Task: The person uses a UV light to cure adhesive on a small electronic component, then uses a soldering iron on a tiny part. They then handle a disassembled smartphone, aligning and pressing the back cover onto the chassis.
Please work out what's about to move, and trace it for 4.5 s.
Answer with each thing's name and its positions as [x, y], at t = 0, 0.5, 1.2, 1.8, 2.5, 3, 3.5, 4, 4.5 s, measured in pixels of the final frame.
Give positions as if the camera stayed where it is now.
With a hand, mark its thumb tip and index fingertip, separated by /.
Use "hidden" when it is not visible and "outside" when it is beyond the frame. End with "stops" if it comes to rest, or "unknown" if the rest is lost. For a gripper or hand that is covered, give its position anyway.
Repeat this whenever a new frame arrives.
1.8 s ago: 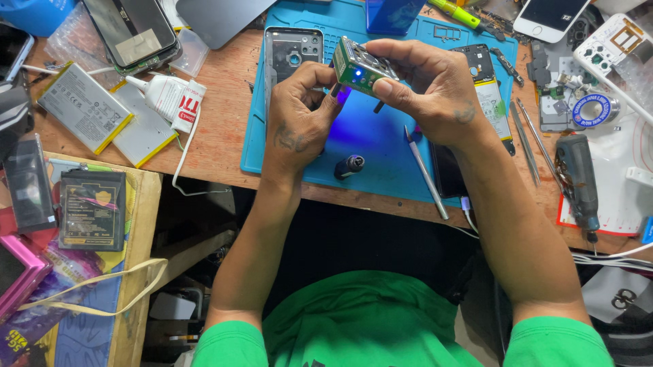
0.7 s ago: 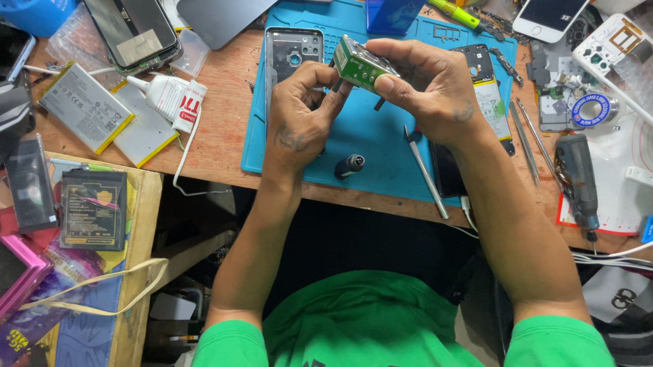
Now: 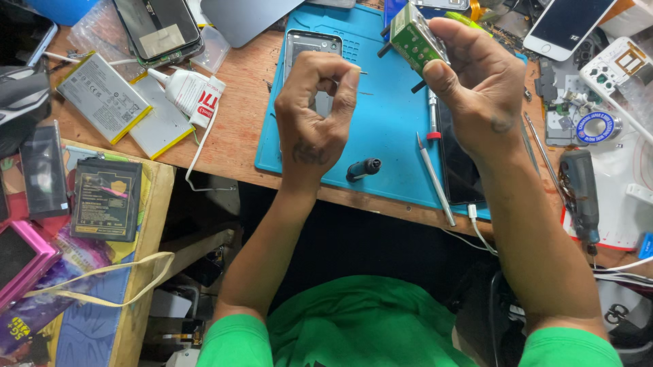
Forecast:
green UV lamp with cooling fan: [418, 39] [312, 52] [233, 90] [210, 91] stops
tiny thin phone part: [362, 72] [180, 94] [184, 141] [429, 223] [435, 196] [424, 196] [435, 198] [447, 186] [446, 183]
gray and blue rotary grinder pen: [582, 194] [582, 194] [582, 194] [582, 194] [582, 194] [582, 194] [582, 194] [582, 194] [641, 199]
left hand: [354, 75]/[353, 77] [177, 105]/[186, 104] [176, 148]/[174, 142] [416, 225]/[411, 219] [428, 197]/[425, 199] [420, 198]/[418, 196] [431, 201]/[428, 201] [444, 189]/[438, 187] [440, 183]/[435, 187]
right hand: [426, 69]/[431, 30] [311, 90]/[313, 25] [241, 135]/[227, 64] [496, 144]/[494, 125] [438, 205]/[446, 187] [423, 202]/[433, 191] [438, 208]/[448, 197] [580, 184]/[614, 172] [588, 193]/[605, 189]

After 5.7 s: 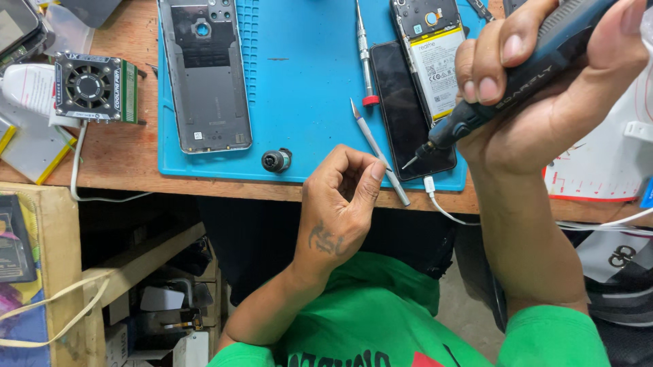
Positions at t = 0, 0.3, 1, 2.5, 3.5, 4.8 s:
gray and blue rotary grinder pen: [531, 73] [514, 80] [521, 81] [509, 83] stops
right hand: [580, 55]/[543, 28] [563, 65]/[526, 36] [562, 60]/[520, 37] [554, 57]/[506, 40] [561, 56]/[507, 43] [567, 53]/[508, 43]

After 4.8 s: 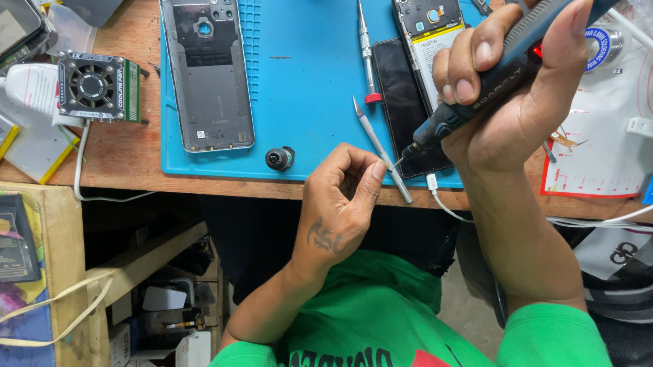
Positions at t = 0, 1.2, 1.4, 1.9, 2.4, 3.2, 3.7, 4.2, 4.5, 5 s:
right hand: [571, 47]/[511, 37] [579, 43]/[509, 40] [581, 42]/[511, 40] [585, 38]/[512, 40] [590, 35]/[513, 37] [586, 33]/[511, 39] [588, 35]/[511, 38] [584, 36]/[514, 37] [576, 38]/[512, 38] [565, 38]/[509, 41]

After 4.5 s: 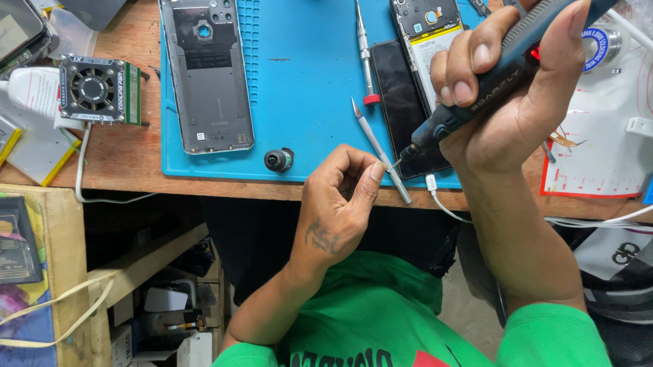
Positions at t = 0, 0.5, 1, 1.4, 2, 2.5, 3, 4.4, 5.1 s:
tiny thin phone part: [389, 168] [388, 168] [389, 168] [388, 168] [395, 178] [413, 200] [408, 200] [382, 188] hidden
gray and blue rotary grinder pen: [503, 80] [504, 80] [506, 80] [506, 80] [499, 183] [493, 260] [548, 212] [579, 128] [567, 118]
left hand: [383, 166]/[381, 174] [383, 167]/[381, 175] [383, 166]/[383, 174] [382, 166]/[382, 174] [383, 176]/[383, 183] [404, 199]/[402, 203] [398, 199]/[392, 206] [381, 189]/[378, 193] [374, 196]/[369, 199]
right hand: [572, 39]/[509, 40] [560, 39]/[506, 42] [549, 43]/[506, 45] [539, 45]/[502, 47] [430, 186]/[477, 133] [417, 205]/[459, 190] [449, 194]/[508, 151] [546, 131]/[604, 103] [475, 194]/[508, 170]

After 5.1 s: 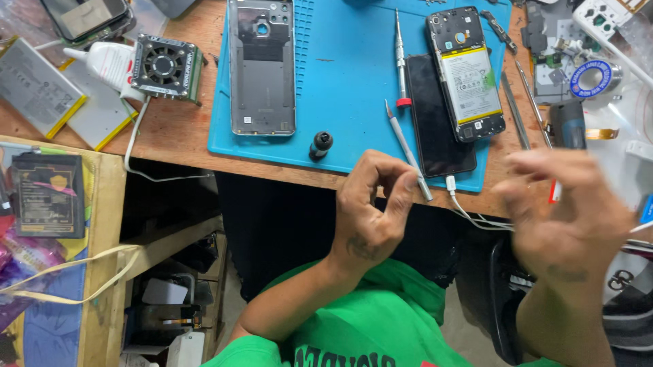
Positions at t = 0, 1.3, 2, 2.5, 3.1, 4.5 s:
tiny thin phone part: hidden [361, 97] [331, 64] [319, 60] [324, 74] [320, 78]
phone back cover: [262, 66] [262, 66] [269, 56] [281, 42] [286, 48] [290, 50]
left hand: [414, 173]/[408, 177] [246, 120]/[220, 94] [227, 84]/[212, 80] [220, 62]/[204, 61] [223, 63]/[212, 69] [223, 66]/[208, 73]
right hand: [498, 182]/[529, 161] [371, 94]/[377, 92] [336, 60]/[339, 58] [336, 53]/[327, 55] [338, 69]/[329, 72] [338, 79]/[321, 78]

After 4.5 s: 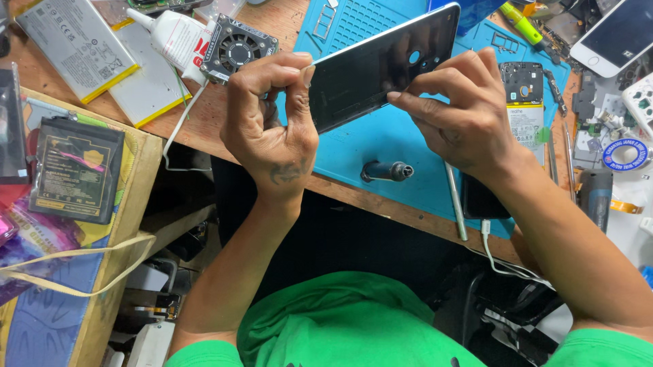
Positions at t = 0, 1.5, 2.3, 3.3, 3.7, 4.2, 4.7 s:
tiny thin phone part: [389, 101] hidden hidden [388, 136] [384, 137] [379, 141] [385, 144]
phone back cover: [375, 69] [348, 103] [377, 91] [370, 102] [372, 104] [375, 108] [375, 110]
adhesive tube with black cap: [387, 171] outside [269, 4] stops
left hand: [310, 71]/[298, 77] [302, 105]/[297, 111] [312, 95]/[300, 98] [337, 95]/[330, 90] [339, 96]/[332, 99] [342, 102]/[335, 94] [342, 104]/[334, 97]
right hand: [404, 106]/[392, 103] outside [420, 58]/[427, 10] [398, 149]/[398, 136] [402, 144]/[392, 134] [397, 149]/[388, 143] [393, 150]/[391, 144]

